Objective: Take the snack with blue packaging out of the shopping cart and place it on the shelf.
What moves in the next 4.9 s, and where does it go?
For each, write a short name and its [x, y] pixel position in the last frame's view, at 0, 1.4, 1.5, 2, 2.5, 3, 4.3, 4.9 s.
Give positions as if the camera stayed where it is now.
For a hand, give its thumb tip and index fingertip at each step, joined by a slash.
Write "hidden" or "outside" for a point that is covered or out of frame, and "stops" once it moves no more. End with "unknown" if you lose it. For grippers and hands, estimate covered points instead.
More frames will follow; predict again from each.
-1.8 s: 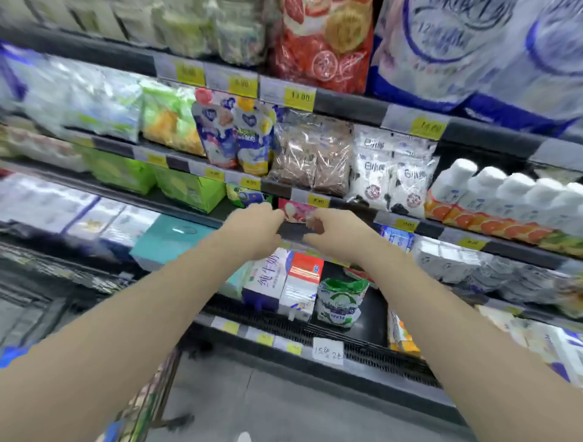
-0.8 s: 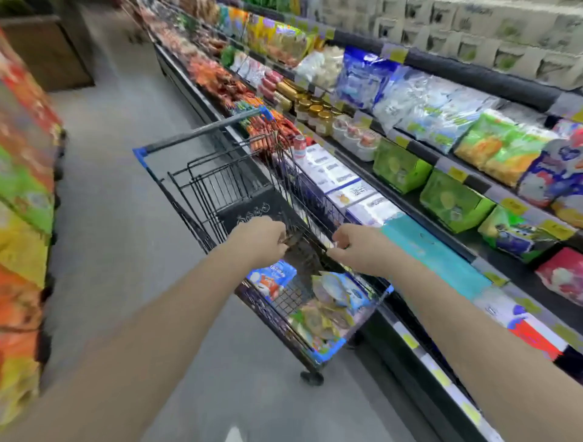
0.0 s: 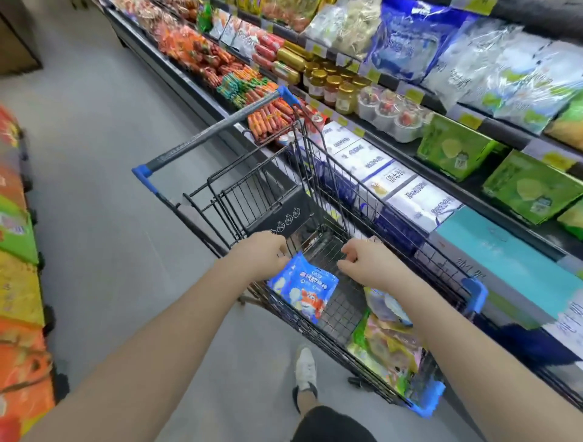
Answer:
blue cheese stick snack pouch: [305, 287] [305, 287] [307, 289] [307, 294] [301, 285] [323, 298] [339, 316] [336, 314]
blue cheese stick snack pouch: hidden [296, 269] [296, 269] [296, 269] [296, 270] [297, 271] [298, 286] [299, 286]
left hand: [286, 256]/[283, 253] [283, 256]/[282, 257] [282, 259]/[281, 259] [281, 259]/[282, 260] [281, 259]/[281, 261] [282, 271]/[281, 272] [298, 290]/[290, 283] [294, 289]/[282, 276]
right hand: [338, 260]/[342, 250] [317, 292]/[329, 298] [315, 292]/[329, 298] [308, 291]/[323, 305] [301, 281]/[304, 287] [325, 294]/[328, 293] [344, 310]/[346, 310] [341, 309]/[343, 308]

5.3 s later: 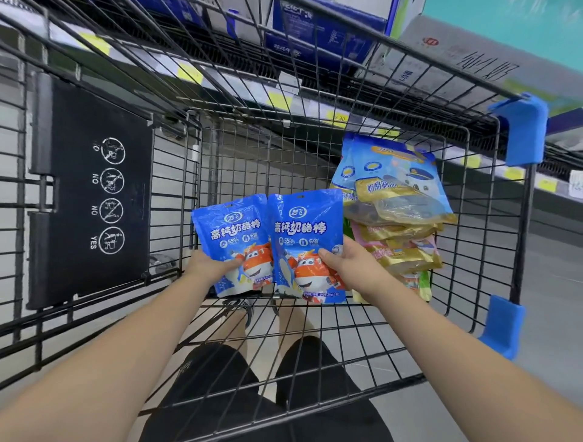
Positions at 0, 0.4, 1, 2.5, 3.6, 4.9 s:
blue cheese stick snack pouch: [308, 244] [308, 238] [345, 209] hidden outside outside
blue cheese stick snack pouch: [235, 244] [233, 241] [196, 178] outside outside outside
left hand: [243, 261]/[227, 254] [228, 261]/[228, 245] [167, 200]/[184, 178] unknown
right hand: [315, 248]/[317, 241] [318, 240]/[319, 231] [373, 222]/[367, 198] outside outside outside

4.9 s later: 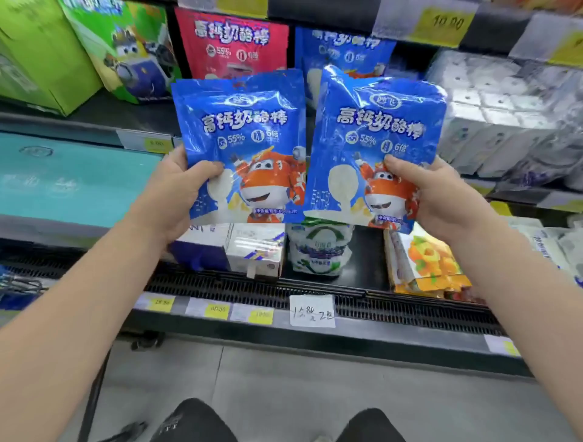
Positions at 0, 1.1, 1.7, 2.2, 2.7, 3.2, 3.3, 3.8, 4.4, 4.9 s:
blue cheese stick snack pouch: [373, 150] [358, 118] [350, 68] [342, 55] [340, 70] [342, 67] [342, 67] hidden hidden hidden
blue cheese stick snack pouch: [243, 149] [241, 112] [243, 116] [252, 127] [256, 137] [292, 133] [299, 127] [327, 92] [341, 80] [346, 73]
left hand: [222, 164]/[223, 150] [215, 109]/[220, 97] [218, 108]/[222, 99] [226, 117]/[229, 111] [234, 129]/[236, 120] [266, 123]/[271, 118] [274, 118]/[278, 111] [303, 83]/[306, 78] [312, 134]/[304, 76] [323, 125]/[337, 80]
right hand: [387, 161]/[383, 146] [372, 115]/[372, 100] [354, 65]/[361, 53] [336, 60]/[358, 43] [337, 97]/[366, 64] [364, 99]/[398, 78] [373, 94]/[385, 92] [329, 153]/[349, 117] [330, 133]/[387, 79] [345, 137]/[364, 84]

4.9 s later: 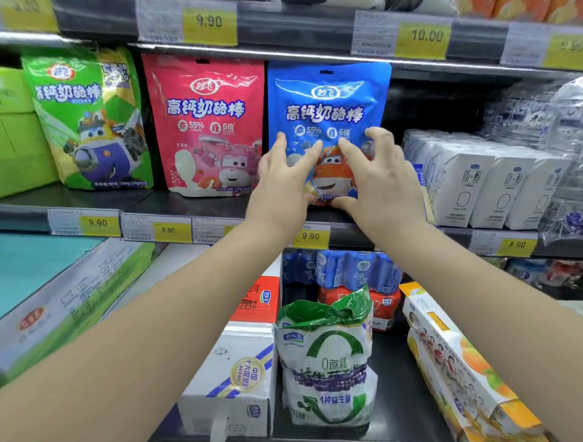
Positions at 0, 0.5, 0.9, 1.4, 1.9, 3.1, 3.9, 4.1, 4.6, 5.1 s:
left hand: [310, 189]/[318, 139] [309, 186]/[311, 147] [315, 187]/[293, 169] [315, 190]/[297, 186] [274, 189]/[253, 192] [228, 186]/[162, 140] [169, 170]/[139, 146] [93, 156]/[51, 138] [98, 167]/[47, 142] [98, 173]/[51, 145]
right hand: [337, 203]/[347, 143] [323, 192]/[344, 165] [320, 189]/[336, 183] [324, 189]/[333, 189] [308, 181]/[328, 197] [282, 190]/[326, 204] [208, 183]/[223, 197] [162, 185]/[167, 178] [124, 185]/[123, 158] [155, 183]/[159, 178]

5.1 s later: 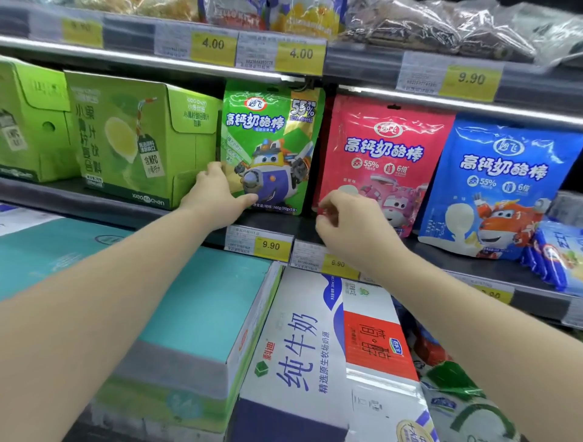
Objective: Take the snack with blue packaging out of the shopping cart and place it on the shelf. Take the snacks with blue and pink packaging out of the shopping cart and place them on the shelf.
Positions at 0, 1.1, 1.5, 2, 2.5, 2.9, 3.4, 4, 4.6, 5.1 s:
left hand: [257, 194]/[217, 163] [258, 198]/[228, 157] [260, 201]/[226, 160] [327, 212]/[296, 183] [467, 256]/[443, 222] [475, 259]/[449, 241] [500, 210]/[454, 199] unknown
right hand: [322, 213]/[319, 208] [361, 216]/[356, 217] [360, 225]/[355, 220] [444, 240]/[435, 236] [502, 258]/[485, 241] [506, 261]/[489, 245] [560, 208]/[529, 196] unknown

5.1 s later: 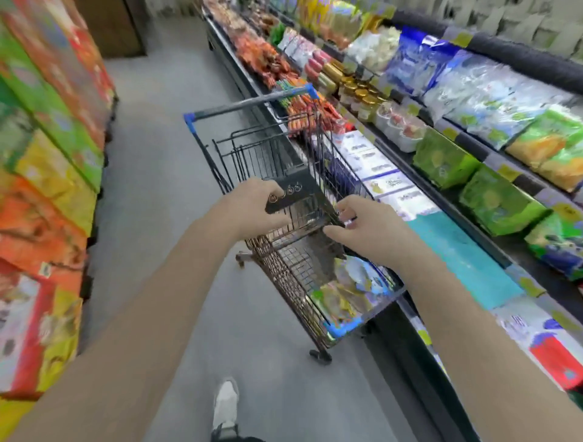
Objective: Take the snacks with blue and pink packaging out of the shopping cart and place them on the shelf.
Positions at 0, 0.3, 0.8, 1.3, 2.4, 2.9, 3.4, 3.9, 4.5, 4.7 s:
black wire shopping cart with blue corners: [301, 223] [301, 223] [301, 223] [301, 223] [303, 232] [308, 256] [327, 298] [351, 348] [396, 435] outside
left hand: [292, 219]/[283, 194] [223, 199]/[224, 179] [227, 191]/[232, 178] [255, 197]/[258, 193] [248, 219]/[242, 225] [247, 241]/[239, 247] [257, 287]/[248, 294] [284, 373]/[268, 372] outside outside
right hand: [324, 225]/[336, 208] [246, 203]/[260, 191] [241, 201]/[254, 198] [273, 220]/[287, 223] [272, 271]/[282, 277] [265, 300]/[268, 310] [283, 375]/[284, 375] outside outside outside

